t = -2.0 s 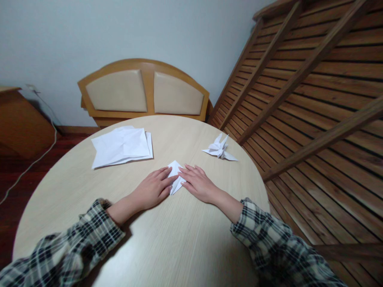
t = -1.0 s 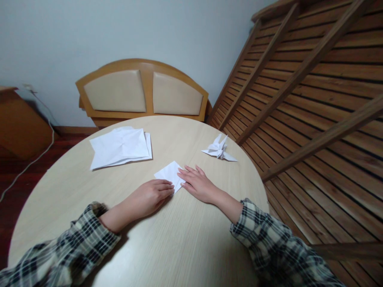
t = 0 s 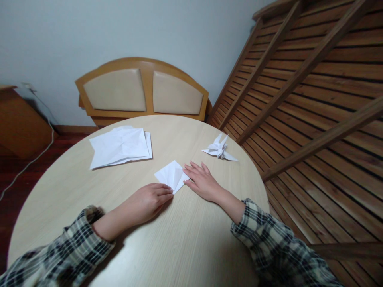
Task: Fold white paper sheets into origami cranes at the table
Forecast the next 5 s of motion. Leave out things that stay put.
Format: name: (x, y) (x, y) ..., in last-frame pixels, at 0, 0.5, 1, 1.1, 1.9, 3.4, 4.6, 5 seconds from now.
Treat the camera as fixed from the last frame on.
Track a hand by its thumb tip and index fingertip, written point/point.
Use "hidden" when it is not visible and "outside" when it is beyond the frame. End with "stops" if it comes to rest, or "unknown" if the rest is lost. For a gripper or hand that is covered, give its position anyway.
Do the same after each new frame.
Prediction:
partly folded white origami paper: (172, 176) (172, 177) (173, 176) (173, 176) hidden (172, 185) (171, 186) (170, 183)
left hand: (168, 200)/(176, 197) (168, 201)/(176, 198) (169, 200)/(177, 198) (167, 197)/(176, 195) (150, 174)/(153, 176) (156, 188)/(166, 188) (167, 179)/(162, 181) (168, 176)/(163, 177)
right hand: (183, 181)/(181, 170) (183, 180)/(181, 171) (178, 189)/(174, 176) (177, 190)/(173, 178) unknown

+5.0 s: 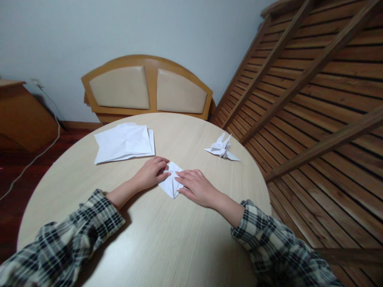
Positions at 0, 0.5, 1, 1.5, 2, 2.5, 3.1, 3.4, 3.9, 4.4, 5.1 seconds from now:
left hand: (170, 173)/(165, 174) (170, 172)/(167, 171) (169, 172)/(167, 170) (169, 172)/(167, 170) (170, 172)/(167, 170) (169, 172)/(166, 169) (170, 172)/(163, 174) (169, 172)/(162, 173) (166, 169)/(163, 170) (165, 167)/(164, 169) (165, 168)/(171, 166)
right hand: (177, 191)/(172, 180) (175, 194)/(170, 181) (175, 198)/(170, 186) (176, 203)/(170, 193) (178, 204)/(171, 195) stops

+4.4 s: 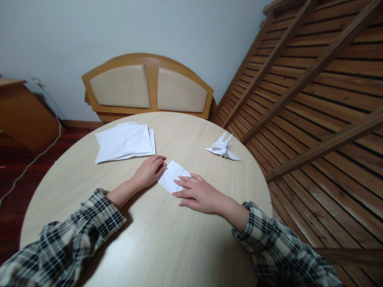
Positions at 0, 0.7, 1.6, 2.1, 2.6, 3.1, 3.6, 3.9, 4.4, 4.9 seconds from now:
partly folded white origami paper: (175, 178) (175, 178) (176, 180) (176, 180) (177, 185) (182, 181) (182, 181) stops
left hand: (166, 167)/(165, 169) (166, 168)/(172, 165) (172, 175)/(178, 174) (173, 178)/(178, 173) (175, 193)/(180, 161) (178, 185)/(182, 177) (174, 191)/(182, 180) (172, 191)/(182, 180) (173, 193)/(182, 180) (178, 192)/(184, 178)
right hand: (179, 205)/(173, 196) (179, 205)/(173, 196) (182, 192)/(175, 188) (182, 195)/(176, 192) (185, 182)/(182, 172) (185, 178)/(190, 177) (185, 176)/(190, 177) (184, 176)/(190, 178) stops

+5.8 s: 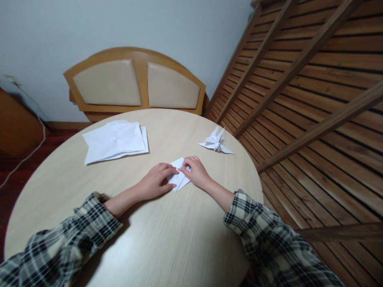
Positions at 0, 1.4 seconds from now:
left hand: (175, 185)/(179, 174) (173, 181)/(172, 171)
right hand: (179, 167)/(184, 170) (179, 180)/(180, 181)

